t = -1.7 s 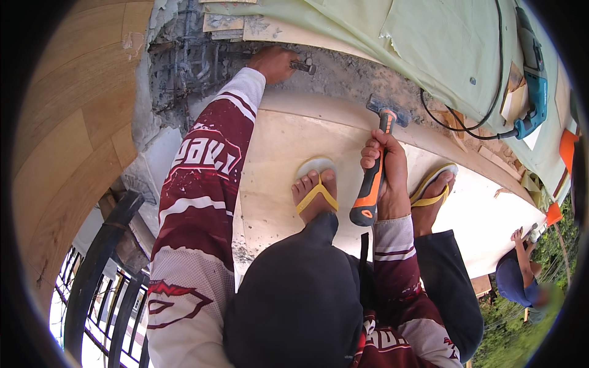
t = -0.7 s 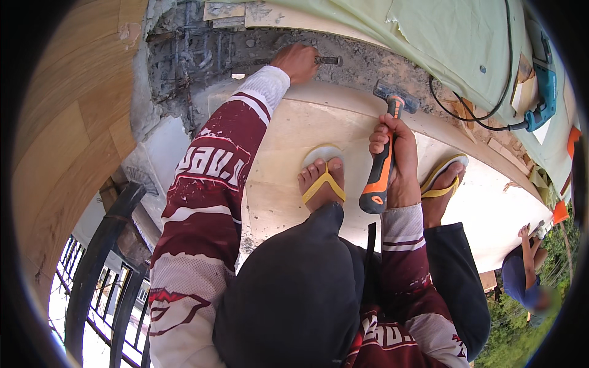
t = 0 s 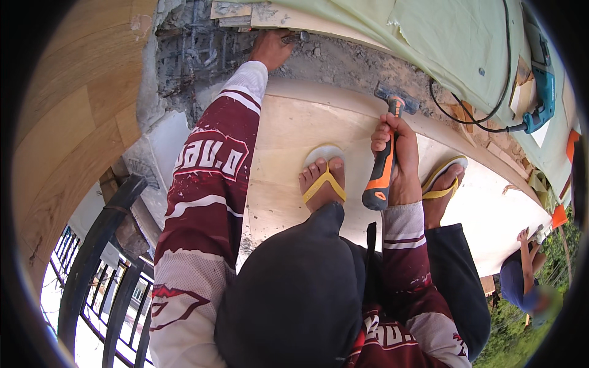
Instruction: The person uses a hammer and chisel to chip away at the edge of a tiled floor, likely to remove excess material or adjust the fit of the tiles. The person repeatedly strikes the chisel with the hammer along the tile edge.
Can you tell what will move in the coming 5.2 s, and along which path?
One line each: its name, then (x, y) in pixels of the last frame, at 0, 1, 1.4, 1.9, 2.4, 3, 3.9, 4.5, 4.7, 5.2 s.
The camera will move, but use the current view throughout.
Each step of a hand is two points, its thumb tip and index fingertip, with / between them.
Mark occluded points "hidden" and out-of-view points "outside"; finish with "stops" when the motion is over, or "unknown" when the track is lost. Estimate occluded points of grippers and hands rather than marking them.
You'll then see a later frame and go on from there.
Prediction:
orange and black handled hammer: (388, 140) (386, 144) (385, 144) (389, 138) (389, 136) (408, 137) (353, 134) (373, 130) (488, 169) (450, 155)
steel chisel: (276, 41) (299, 73) (279, 65) (289, 77) (271, 64) (265, 59) (271, 60) (270, 58) stops
left hand: (293, 42)/(294, 34) (324, 81)/(323, 71) (298, 66)/(297, 58) (318, 81)/(320, 72) (298, 67)/(297, 58) (283, 59)/(282, 53) (287, 64)/(287, 57) (290, 61)/(287, 54) stops
right hand: (389, 116)/(387, 119) (389, 116)/(385, 120) (389, 115)/(386, 119) (389, 113)/(389, 117) (389, 109)/(388, 116) (412, 115)/(409, 118) (340, 126)/(339, 127) (363, 124)/(364, 125) (515, 150)/(503, 157) (456, 142)/(450, 142)

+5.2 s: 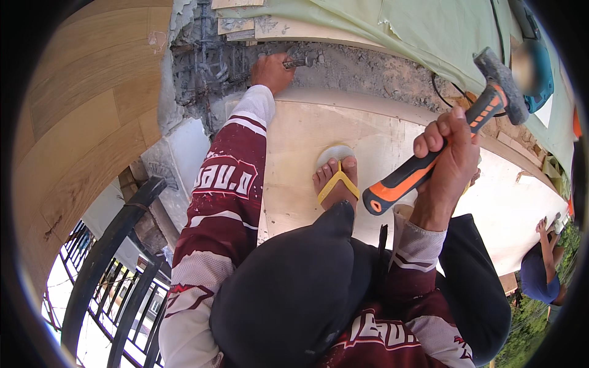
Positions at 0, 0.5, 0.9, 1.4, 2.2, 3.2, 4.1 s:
orange and black handled hammer: (451, 138) (387, 131) (361, 112) (501, 146) (337, 123) (437, 114) (386, 117)
left hand: (292, 68)/(289, 63) (292, 64)/(288, 59) (291, 63)/(286, 59) (286, 61)/(283, 57) (285, 61)/(281, 57) (283, 59)/(279, 55) (282, 55)/(278, 54)
right hand: (455, 124)/(450, 125) (375, 120)/(378, 122) (352, 85)/(356, 95) (523, 108)/(509, 122) (320, 117)/(328, 117) (435, 65)/(428, 78) (373, 105)/(378, 112)

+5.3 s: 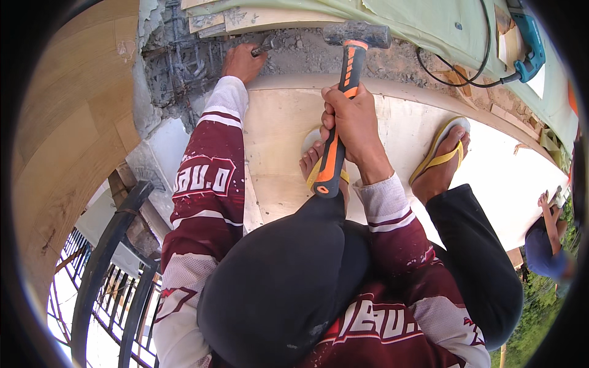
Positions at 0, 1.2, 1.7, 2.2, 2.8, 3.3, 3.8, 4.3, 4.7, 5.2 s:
orange and black handled hammer: (344, 101) (404, 84) (363, 102) (340, 91) (374, 85) (329, 116) (374, 84) (401, 74) (412, 61) (462, 33)
steel chisel: (250, 55) (262, 75) (243, 78) (248, 85) (247, 82) (246, 77) (270, 94) (245, 64) (210, 19) (189, 15)
left hand: (266, 54)/(256, 45) (284, 73)/(285, 67) (261, 68)/(260, 68) (272, 72)/(267, 81) (267, 80)/(265, 73) (269, 75)/(263, 70) (300, 90)/(294, 92) (281, 40)/(270, 50) (225, 2)/(219, 12) (204, 1)/(196, 11)
right hand: (327, 91)/(336, 92) (383, 68)/(388, 71) (332, 97)/(341, 100) (318, 96)/(327, 94) (353, 77)/(357, 78) (311, 120)/(317, 121) (354, 85)/(361, 86) (382, 68)/(388, 69) (381, 69)/(389, 67) (426, 16)/(430, 32)

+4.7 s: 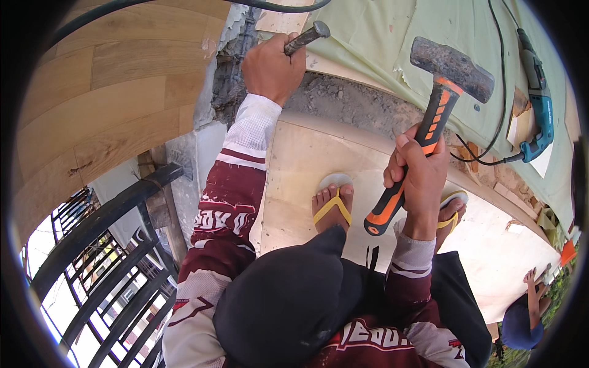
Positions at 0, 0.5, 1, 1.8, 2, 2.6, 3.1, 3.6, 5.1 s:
orange and black handled hammer: (426, 136) (461, 124) (374, 106) (435, 132) (438, 139) (509, 138) hidden (498, 124) (485, 94)
steel chisel: (283, 52) (266, 40) (255, 51) (275, 146) (274, 145) (305, 142) (344, 161) (315, 131) (175, 253)
left hand: (300, 44)/(291, 49) (282, 34)/(272, 39) (272, 44)/(264, 50) (294, 155)/(298, 149) (291, 157)/(292, 152) (335, 139)/(320, 148) (369, 168)/(361, 173) (345, 130)/(328, 137) (210, 214)/(188, 270)
right hand: (402, 138)/(409, 137) (440, 110)/(440, 121) (348, 108)/(357, 110) (406, 133)/(409, 136) (406, 140)/(408, 143) (513, 83)/(508, 91) unknown

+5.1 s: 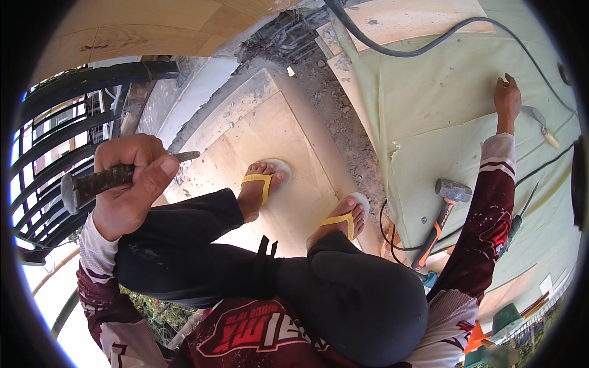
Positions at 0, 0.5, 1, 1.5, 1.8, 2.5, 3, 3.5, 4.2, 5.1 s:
steel chisel: (133, 172) (174, 145) (159, 155) (151, 161) (150, 159) (163, 175) (157, 183) (154, 191) (156, 187) (158, 188)
wooden-handled trowel: (540, 125) (540, 125) (541, 125) (537, 119) (488, 157) (385, 265) (379, 206) (388, 234) (390, 221) (366, 194)
left hand: (173, 159)/(136, 187) (183, 129)/(161, 148) (189, 155)/(179, 153) (168, 166)/(156, 169) (176, 156)/(158, 165) (182, 180)/(163, 183) (180, 183)/(158, 190) (176, 190)/(155, 197) (177, 189)/(158, 192) (189, 183)/(171, 184)
right hand: (500, 78)/(506, 72) (395, 100)/(400, 85) (542, 143)/(551, 135) (538, 137)/(541, 134) (475, 186)/(470, 175) (382, 278)/(384, 279) (373, 225)/(381, 222) (383, 245)/(386, 247) (387, 230)/(390, 226) (369, 204)/(372, 198)

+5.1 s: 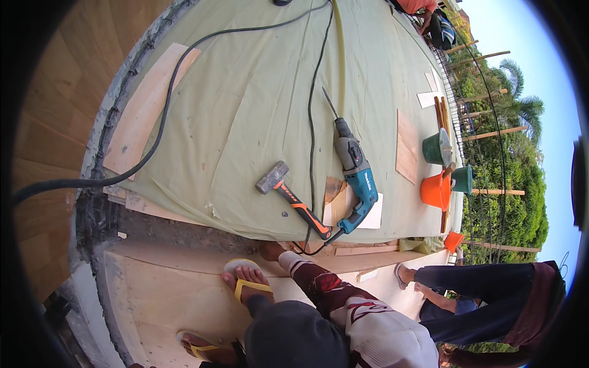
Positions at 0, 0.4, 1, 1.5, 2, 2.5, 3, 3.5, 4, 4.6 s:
wooden-handled trowel: (252, 247) (270, 246) (214, 233) (233, 229) (257, 243) (174, 215) (239, 242) (167, 216) (169, 231) (141, 220)
right hand: (262, 250)/(259, 244) (278, 250)/(272, 245) (230, 241)/(222, 232) (239, 234)/(235, 224) (270, 245)/(274, 243) (182, 221)/(186, 216) (245, 243)/(250, 239) (173, 223)/(177, 218) (175, 230)/(180, 226) (146, 222)/(151, 220)

